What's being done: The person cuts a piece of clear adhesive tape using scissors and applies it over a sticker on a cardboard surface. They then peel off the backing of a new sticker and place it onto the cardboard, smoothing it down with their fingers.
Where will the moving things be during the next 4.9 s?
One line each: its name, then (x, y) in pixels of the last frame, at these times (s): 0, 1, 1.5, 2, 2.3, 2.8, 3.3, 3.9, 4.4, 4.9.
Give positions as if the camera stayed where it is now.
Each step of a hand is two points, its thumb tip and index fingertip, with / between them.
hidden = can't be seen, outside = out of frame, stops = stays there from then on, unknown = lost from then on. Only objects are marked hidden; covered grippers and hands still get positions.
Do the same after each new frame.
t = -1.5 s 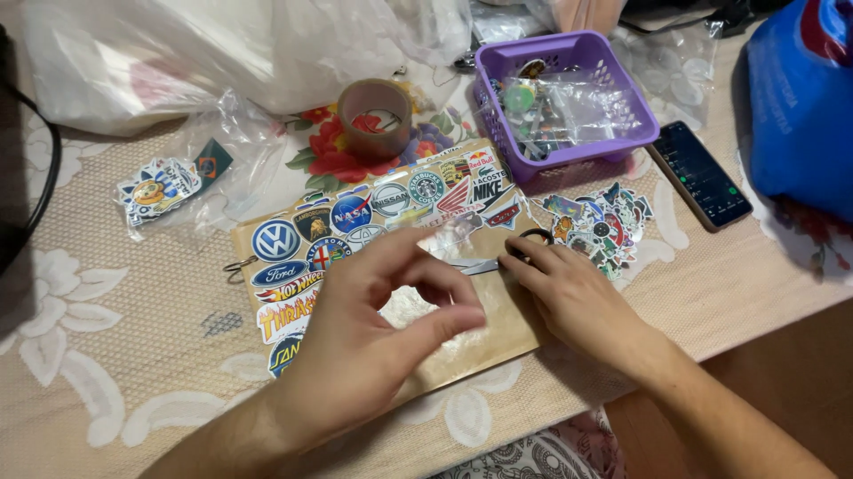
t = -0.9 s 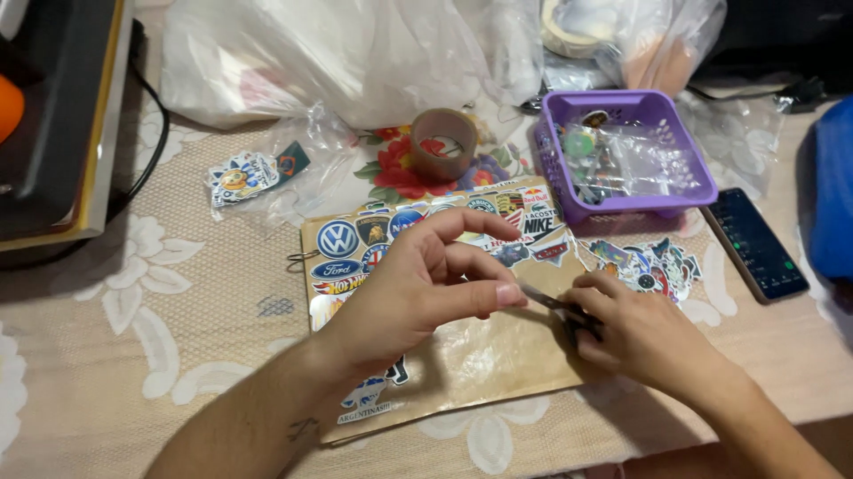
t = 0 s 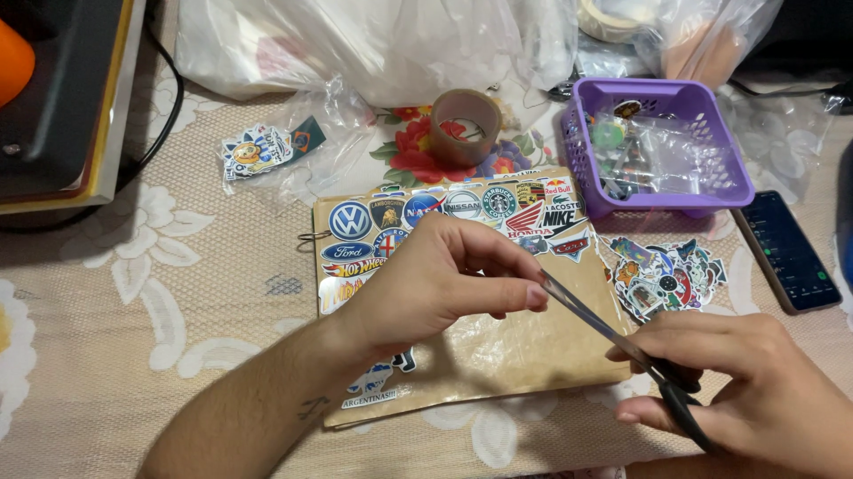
black-handled scissors: (632, 351) (634, 357) (631, 347) (604, 333) (596, 332) (574, 298) (616, 316) stops
piece of clear tape: (544, 286) (552, 298) (542, 309) (532, 283) (559, 283) (573, 252) (595, 201) (572, 189) (560, 213) (487, 262)
left hand: (543, 301)/(543, 289) (544, 308)/(547, 301) (541, 313)/(536, 308) (530, 290)/(529, 278) (559, 277)/(554, 282) (444, 302)/(450, 283) (561, 246)/(583, 207) (544, 241)/(571, 183) (526, 232)/(527, 236) (467, 257)/(492, 290)
right hand: (622, 418)/(617, 360) (620, 425)/(616, 372) (611, 397)/(629, 350) (649, 332)/(630, 317) (641, 339)/(623, 318) (615, 334)/(595, 306) (608, 216)/(613, 184) (575, 199)/(579, 195) (572, 218)/(570, 214) (501, 266)/(487, 268)

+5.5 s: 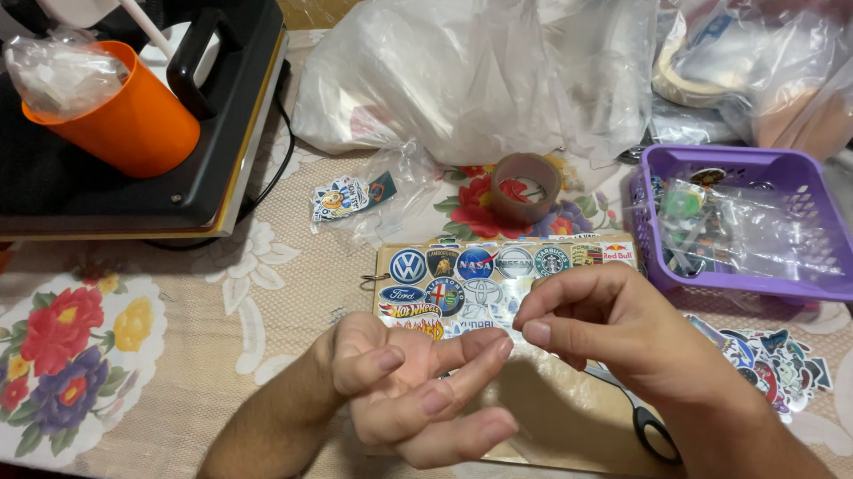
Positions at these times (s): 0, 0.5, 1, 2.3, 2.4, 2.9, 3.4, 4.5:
black-handled scissors: (637, 410) (637, 410) (637, 410) (637, 410) (637, 410) (637, 410) (616, 377) (578, 421)
piece of clear tape: (516, 333) (515, 320) (507, 323) (515, 313) (515, 307) (505, 296) (523, 301) (537, 346)
left hand: (501, 334)/(503, 335) (507, 315)/(504, 315) (502, 322)/(501, 323) (493, 309)/(498, 308) (496, 299)/(502, 301) (495, 293)/(498, 290) (513, 303)/(521, 300) (532, 350)/(534, 346)
right hand: (525, 332)/(520, 334) (526, 338)/(525, 331) (528, 328)/(525, 325) (524, 326)/(530, 297) (525, 317)/(532, 294) (548, 319)/(578, 236) (642, 423)/(628, 374) (541, 474)/(566, 424)

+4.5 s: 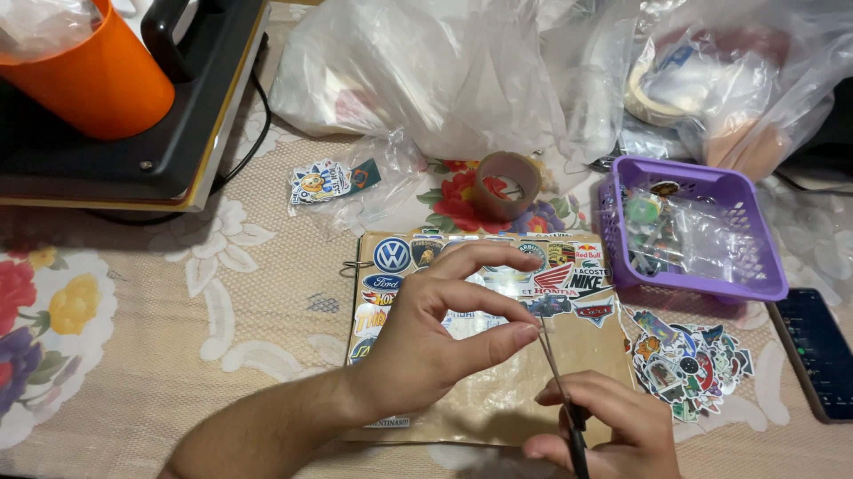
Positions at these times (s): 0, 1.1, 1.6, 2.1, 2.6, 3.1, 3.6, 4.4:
black-handled scissors: (564, 399) (566, 400) (573, 402) (563, 418) (580, 389) (588, 356) stops
blue and white Argentinas sticker: (389, 422) (389, 422) (389, 422) (389, 422) (389, 422) (389, 422) (374, 387) (446, 340)
left hand: (535, 330)/(536, 327) (533, 324)/(533, 322) (511, 282)/(541, 282) (517, 337)/(543, 357) (409, 303)/(425, 295) (333, 330)/(403, 310) (322, 380)/(402, 324) (431, 460)/(451, 351)
right hand: (524, 450)/(546, 404) (528, 451)/(552, 414) (553, 457)/(558, 433) outside/(546, 475) (598, 452)/(583, 379) (449, 432)/(444, 405) (418, 403)/(412, 389) (482, 342)/(478, 355)

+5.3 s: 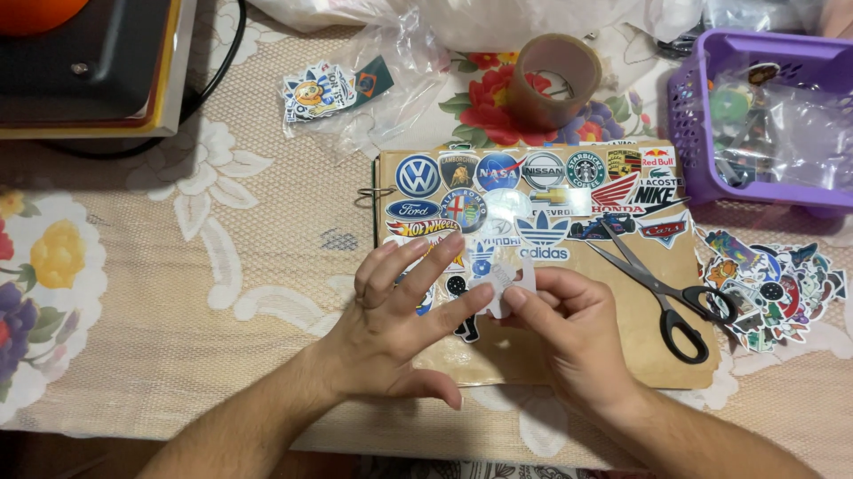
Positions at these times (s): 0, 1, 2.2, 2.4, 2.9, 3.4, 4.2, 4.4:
blue and white Argentinas sticker: (507, 279) (413, 351) (416, 353) stops
left hand: (460, 409)/(487, 293) (311, 441)/(383, 287) (345, 449)/(416, 312) (347, 440)/(418, 307) (252, 293)/(400, 251) (447, 388)/(430, 243) (461, 321)/(452, 284) (466, 318)/(449, 321)
right hand: (512, 294)/(502, 285) (435, 396)/(420, 373) (432, 393)/(417, 366) (417, 409)/(413, 370) (467, 319)/(469, 307) (468, 393)/(467, 362) (509, 325)/(510, 290) (502, 352)/(510, 303)

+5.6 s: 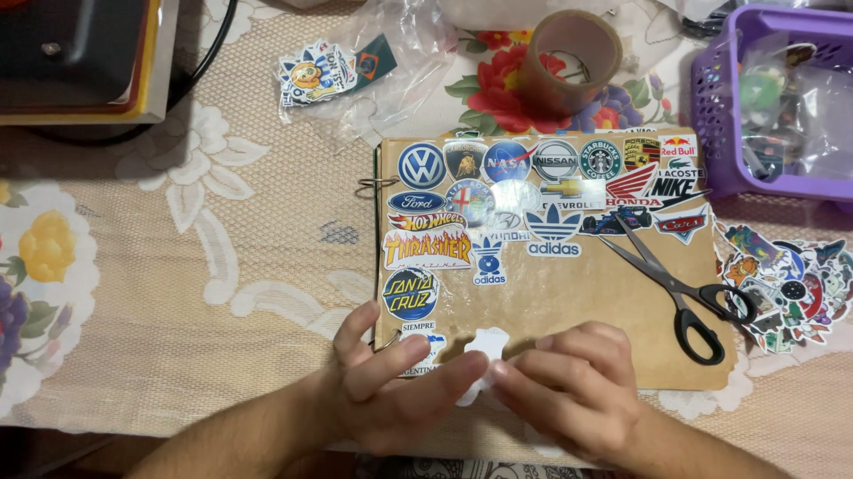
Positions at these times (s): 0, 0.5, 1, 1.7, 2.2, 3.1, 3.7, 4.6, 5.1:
black figure sticker: (482, 357) (511, 299) (457, 303) (454, 301) (454, 308) (453, 294) stops
left hand: (461, 393)/(470, 375) (434, 312)/(442, 288) (421, 351)/(453, 239) (436, 354)/(457, 234) (443, 355)/(465, 242) (442, 304)/(433, 198) (463, 322)/(464, 208) stops
right hand: (508, 389)/(493, 369) (529, 307)/(532, 291) (469, 304)/(472, 295) (461, 299)/(486, 273) (468, 300)/(487, 294) (509, 286)/(503, 269) (494, 274)/(493, 230) (482, 255)/(490, 250) (481, 262)/(492, 255)

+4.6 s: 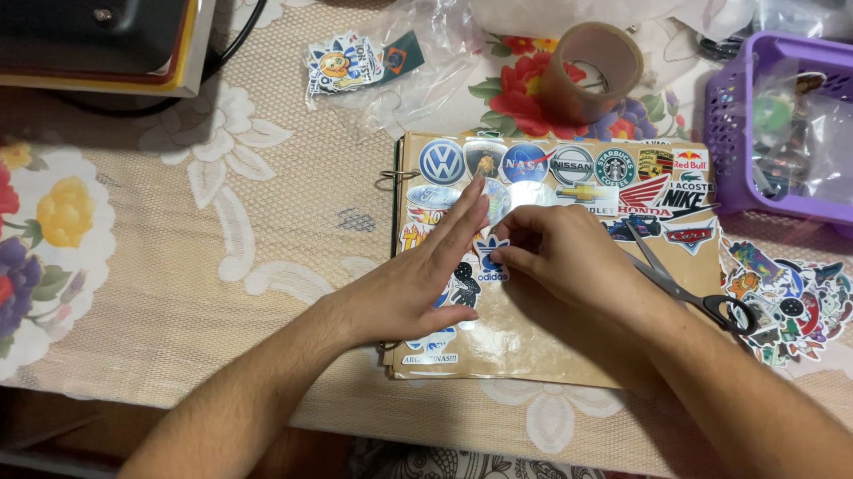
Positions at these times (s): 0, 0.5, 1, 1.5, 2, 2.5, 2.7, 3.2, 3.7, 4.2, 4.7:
small blue Adidas sticker: (492, 259) (492, 265) (492, 272) (491, 281) (491, 286) (492, 284) (490, 282) (532, 311) hidden hidden hidden
left hand: (477, 318)/(486, 202) (478, 316)/(485, 203) (477, 317)/(486, 204) (478, 318)/(486, 203) (479, 318)/(484, 204) (479, 319)/(487, 205) (475, 307)/(459, 173) (549, 283)/(558, 138) outside outside outside
right hand: (495, 253)/(503, 248) (494, 259)/(505, 254) (494, 266)/(502, 261) (494, 277)/(505, 271) (496, 281)/(503, 272) (502, 318)/(494, 283) (494, 315)/(497, 293) (610, 253)/(623, 200) (748, 323)/(785, 286) (852, 409)/(819, 270) (837, 271)/(852, 273)

